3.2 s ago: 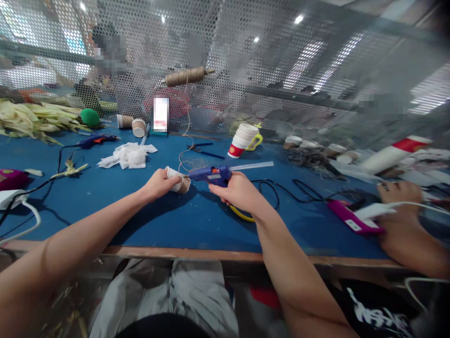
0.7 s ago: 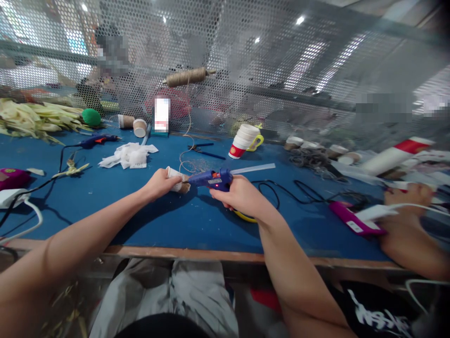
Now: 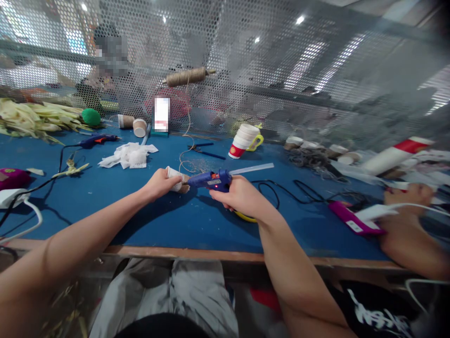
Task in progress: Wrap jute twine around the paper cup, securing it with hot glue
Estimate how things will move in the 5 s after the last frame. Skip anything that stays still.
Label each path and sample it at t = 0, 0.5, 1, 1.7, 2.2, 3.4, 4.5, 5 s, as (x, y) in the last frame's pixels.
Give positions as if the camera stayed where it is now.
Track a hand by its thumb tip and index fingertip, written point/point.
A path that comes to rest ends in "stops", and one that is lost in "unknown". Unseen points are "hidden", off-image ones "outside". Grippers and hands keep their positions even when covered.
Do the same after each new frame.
white paper cup partly wrapped in twine: (178, 182) (179, 182) (180, 181) (177, 176) (183, 180) (188, 184) stops
blue hot glue gun: (214, 179) (217, 175) (214, 172) (230, 163) (230, 169) stops
left hand: (181, 178)/(181, 184) (183, 180)/(180, 187) (183, 181)/(181, 187) (181, 171)/(181, 176) (186, 182)/(184, 189) (192, 185)/(191, 187) (192, 190)/(184, 194) (191, 189)/(187, 193)
right hand: (210, 192)/(220, 200) (211, 187)/(217, 195) (210, 184)/(213, 191) (224, 163)/(228, 169) (185, 166)/(184, 173) (194, 169)/(195, 172) stops

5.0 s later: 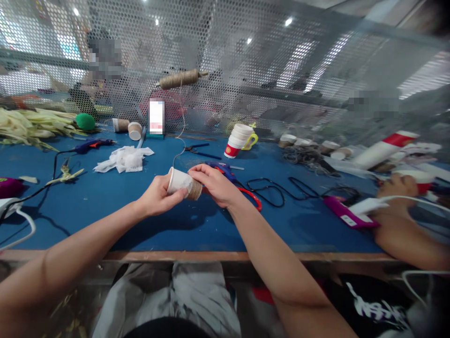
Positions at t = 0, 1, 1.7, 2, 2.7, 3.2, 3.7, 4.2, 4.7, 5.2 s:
white paper cup partly wrapped in twine: (185, 185) (178, 181) (185, 191) (184, 190) (179, 184) (179, 186) (181, 190) (181, 189) (175, 183) (175, 184)
blue hot glue gun: (225, 169) (225, 169) (225, 169) (225, 169) (219, 168) (222, 163) (205, 168) (213, 162) (209, 179) (208, 182)
left hand: (187, 191)/(184, 195) (185, 183)/(186, 179) (189, 199)/(186, 198) (189, 199)/(187, 197) (186, 189)/(187, 183) (184, 193)/(186, 189) (190, 191)/(186, 192) (185, 179)/(182, 189) (176, 174)/(175, 185) (176, 175)/(175, 185)
right hand: (188, 172)/(190, 174) (186, 188)/(187, 175) (181, 182)/(181, 181) (179, 178)/(181, 178) (222, 174)/(225, 173) (214, 173)/(217, 175) (196, 178)/(195, 176) (199, 170)/(198, 168) (200, 189)/(206, 196) (201, 191)/(214, 207)

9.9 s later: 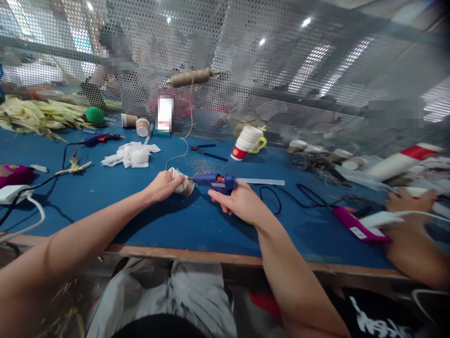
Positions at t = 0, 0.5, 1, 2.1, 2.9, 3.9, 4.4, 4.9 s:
blue hot glue gun: (219, 182) (220, 182) (223, 180) (223, 180) (222, 181) (232, 155) (230, 158) (228, 163)
left hand: (184, 176)/(180, 187) (184, 177)/(182, 187) (186, 180)/(182, 189) (184, 176)/(182, 188) (185, 174)/(184, 184) (184, 171)/(181, 183) (186, 172)/(183, 184) (190, 183)/(183, 193)
right hand: (210, 191)/(216, 203) (211, 192)/(217, 203) (212, 190)/(219, 201) (212, 191)/(220, 202) (211, 190)/(219, 203) (224, 162)/(226, 167) unknown

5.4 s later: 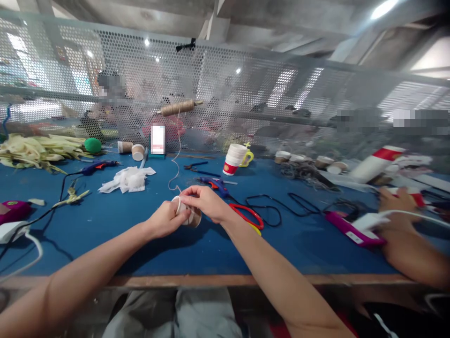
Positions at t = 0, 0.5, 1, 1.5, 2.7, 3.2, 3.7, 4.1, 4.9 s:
white paper cup partly wrapped in twine: (187, 211) (185, 210) (186, 210) (186, 208) (178, 197) (176, 195) (180, 197) (180, 198) (182, 204)
left hand: (191, 210)/(185, 218) (187, 199)/(183, 212) (188, 201)/(187, 212) (187, 202)/(184, 215) (178, 187)/(182, 196) (179, 190)/(181, 191) (184, 201)/(187, 200) (185, 200)/(187, 201) (186, 203)/(181, 211)
right hand: (180, 197)/(182, 198) (190, 187)/(192, 190) (189, 190)/(191, 192) (188, 192)/(191, 195) (185, 200)/(186, 190) (184, 205)/(185, 188) (184, 200)/(187, 186) (187, 197)/(187, 191) (186, 191)/(177, 196)

